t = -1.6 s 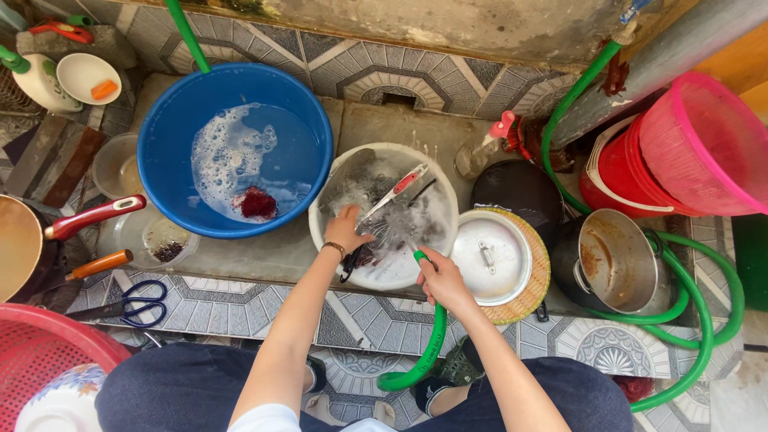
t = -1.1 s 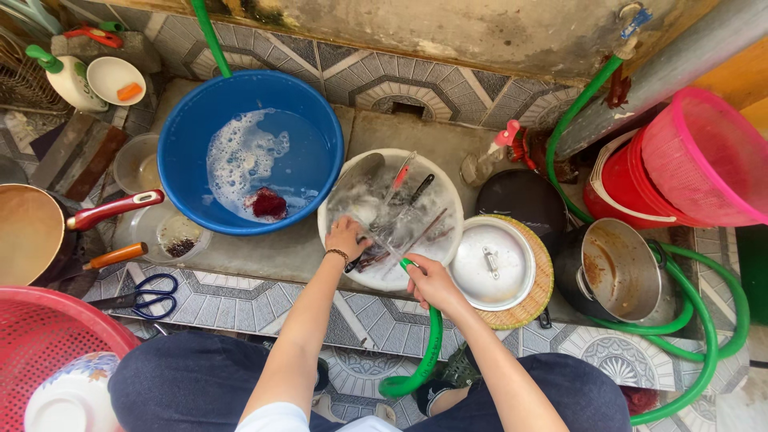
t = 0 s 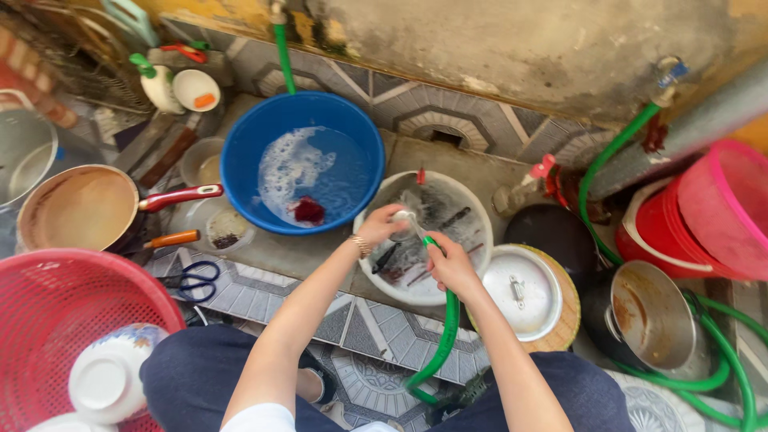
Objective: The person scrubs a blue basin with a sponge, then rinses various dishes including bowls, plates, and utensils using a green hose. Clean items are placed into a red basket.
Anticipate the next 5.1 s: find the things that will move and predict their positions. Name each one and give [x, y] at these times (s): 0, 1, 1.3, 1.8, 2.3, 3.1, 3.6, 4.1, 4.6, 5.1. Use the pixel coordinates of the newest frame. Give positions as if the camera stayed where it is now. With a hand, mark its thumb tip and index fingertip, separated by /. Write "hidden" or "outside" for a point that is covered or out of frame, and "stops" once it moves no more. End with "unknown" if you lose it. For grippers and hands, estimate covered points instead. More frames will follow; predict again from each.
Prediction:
green hose: [451, 322] [461, 317] [454, 304] [405, 276] [354, 243] [338, 247] [383, 266] [429, 346] [419, 346] [418, 346]
steel ladle with red handle: [410, 209] [404, 205] [363, 202] [105, 129] [18, 56] [48, 13] outside stops
left hand: [408, 226]/[410, 213] [377, 225]/[380, 224] [365, 199]/[365, 186] [64, 126]/[74, 123] outside [4, 5]/outside [255, 120]/[266, 120] [410, 241]/[412, 235] [410, 257]/[410, 233] [421, 249]/[411, 247]
right hand: [429, 247]/[423, 236] [430, 240]/[422, 233] [424, 236]/[417, 230] [373, 229]/[366, 223] [349, 241]/[342, 231] [331, 245]/[327, 233] [378, 255]/[379, 245] [433, 287]/[436, 273] [424, 285]/[426, 269] [421, 284]/[423, 269]

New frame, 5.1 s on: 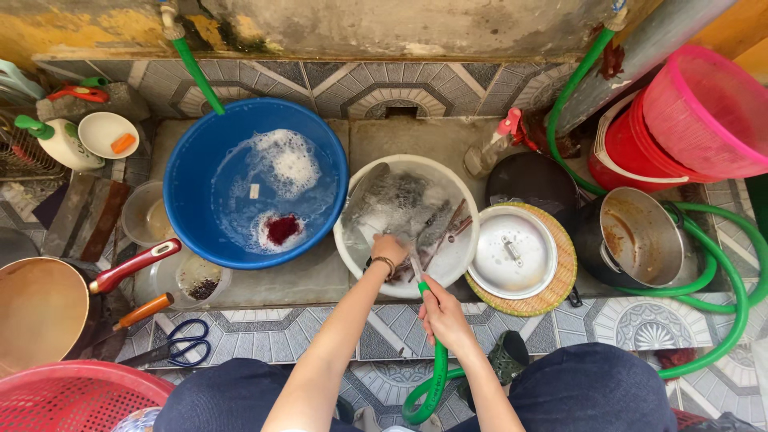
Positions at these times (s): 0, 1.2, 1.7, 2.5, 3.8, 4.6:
green hose: [440, 362] [365, 309] [276, 299] [255, 252] [259, 251] [371, 310]
small metal spoon: hidden [265, 184] outside outside outside hidden
left hand: [408, 244]/[397, 243] [278, 198]/[276, 199] outside outside outside [354, 214]/[358, 209]
right hand: [424, 296]/[420, 276] [291, 228]/[287, 211] [202, 253]/[202, 242] [248, 255]/[244, 244] [251, 253]/[249, 239] [356, 245]/[351, 234]

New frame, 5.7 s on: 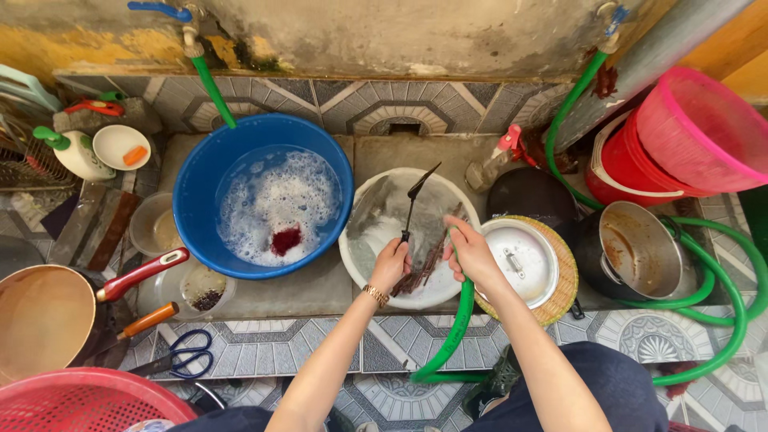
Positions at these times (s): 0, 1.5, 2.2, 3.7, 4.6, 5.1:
green hose: [462, 318] [439, 311] [384, 307] [393, 297] [372, 305] [340, 306]
black slotted spatula: [412, 206] [414, 224] [331, 223] [381, 230] [334, 243] outside
left hand: [405, 244]/[410, 248] [400, 273]/[403, 253] [335, 209]/[338, 202] [373, 201]/[371, 187] [346, 219]/[350, 211] outside
right hand: [454, 232]/[446, 219] [420, 225]/[422, 218] [344, 213]/[358, 181] [400, 193]/[399, 195] [345, 229]/[334, 234] [310, 248]/[306, 256]

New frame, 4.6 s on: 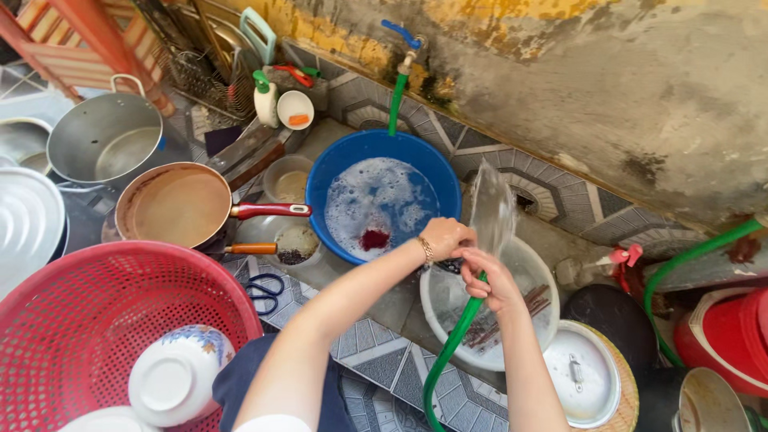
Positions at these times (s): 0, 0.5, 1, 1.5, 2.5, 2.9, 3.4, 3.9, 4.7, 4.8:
green hose: [460, 330] [416, 318] [393, 295] [397, 290] [413, 295] [414, 300] [427, 338] [485, 387] [511, 379] [511, 370]
black slotted spatula: [449, 262] [224, 116] [151, 46] [215, 43] [206, 23] [220, 38] hidden hidden hidden hidden
left hand: [463, 248]/[469, 243] [208, 123]/[201, 111] [141, 58]/[131, 55] [231, 62]/[209, 36] [212, 53]/[201, 26] [275, 103]/[270, 99] [438, 315]/[444, 298] [511, 346]/[506, 356] [542, 352]/[550, 347] [535, 348]/[537, 348]
right hand: [468, 254]/[454, 254] [415, 257]/[408, 261] [387, 251]/[380, 257] [393, 253]/[387, 258] [410, 267]/[404, 270] [412, 265]/[411, 263] [470, 270]/[458, 271] [498, 280]/[497, 275] [554, 315]/[565, 295] [552, 319]/[565, 296]

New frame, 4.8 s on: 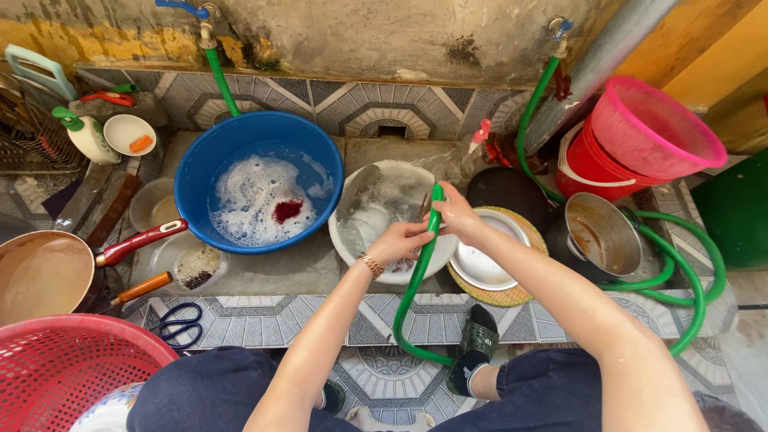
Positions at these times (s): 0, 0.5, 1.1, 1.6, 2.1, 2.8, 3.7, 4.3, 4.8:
green hose: [421, 264] [453, 282] [459, 296] [443, 288] [440, 287] [451, 279] [446, 278] [422, 267] [416, 253]
bunch of brown chopsticks: [425, 210] [423, 224] [417, 221] [401, 216] [413, 186] stops
small white bowl: [373, 223] [373, 223] [373, 223] [373, 223] [373, 223] [389, 220] [400, 209] [377, 207] [179, 240]
left hand: [427, 235]/[432, 236] [410, 246]/[393, 232] [391, 255]/[386, 241] [405, 261]/[393, 238] [361, 240]/[354, 237] [383, 233]/[383, 225] [390, 237]/[395, 229] [362, 198]/[369, 198] [137, 257]/[142, 239]
right hand: [433, 208]/[438, 187] [442, 230]/[434, 222] [439, 239]/[432, 233] [425, 235]/[417, 231] [407, 241]/[399, 236] [419, 228]/[413, 223] [416, 224]/[408, 219] [404, 213]/[398, 205] [386, 210]/[377, 201]

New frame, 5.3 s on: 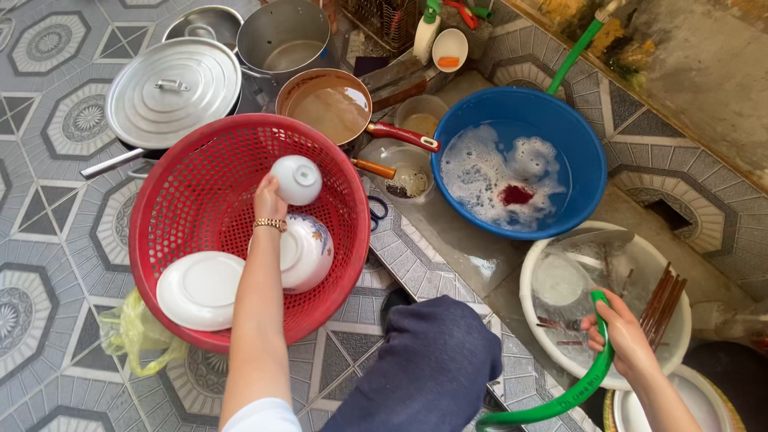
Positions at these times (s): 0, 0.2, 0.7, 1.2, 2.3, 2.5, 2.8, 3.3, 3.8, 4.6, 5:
green hose: [596, 370] [597, 375] [583, 384] [584, 399] [597, 397] [601, 407] [600, 405] [595, 386] [581, 362] [591, 365] [570, 375]
small white bowl: [558, 280] [558, 280] [558, 280] [531, 266] [608, 268] [624, 284] [619, 284] [602, 282] [435, 151] [255, 195] [265, 183]
left hand: [275, 172]/[276, 162] [279, 168]/[280, 159] [397, 148]/[402, 134] [536, 291]/[532, 291] [578, 285]/[580, 282] [579, 293]/[588, 294] [587, 294]/[601, 291] [585, 266]/[590, 266] [396, 138]/[410, 120] [244, 203]/[235, 196] [410, 159]/[417, 144]
right hand: [599, 304]/[593, 289] [603, 306]/[596, 292] [601, 317]/[597, 302] [598, 329]/[588, 315] [623, 320]/[614, 307] [630, 329]/[620, 319] [631, 328]/[622, 316] [639, 324]/[631, 313] [599, 298]/[593, 287] [596, 301]/[589, 294] [597, 312]/[594, 303]

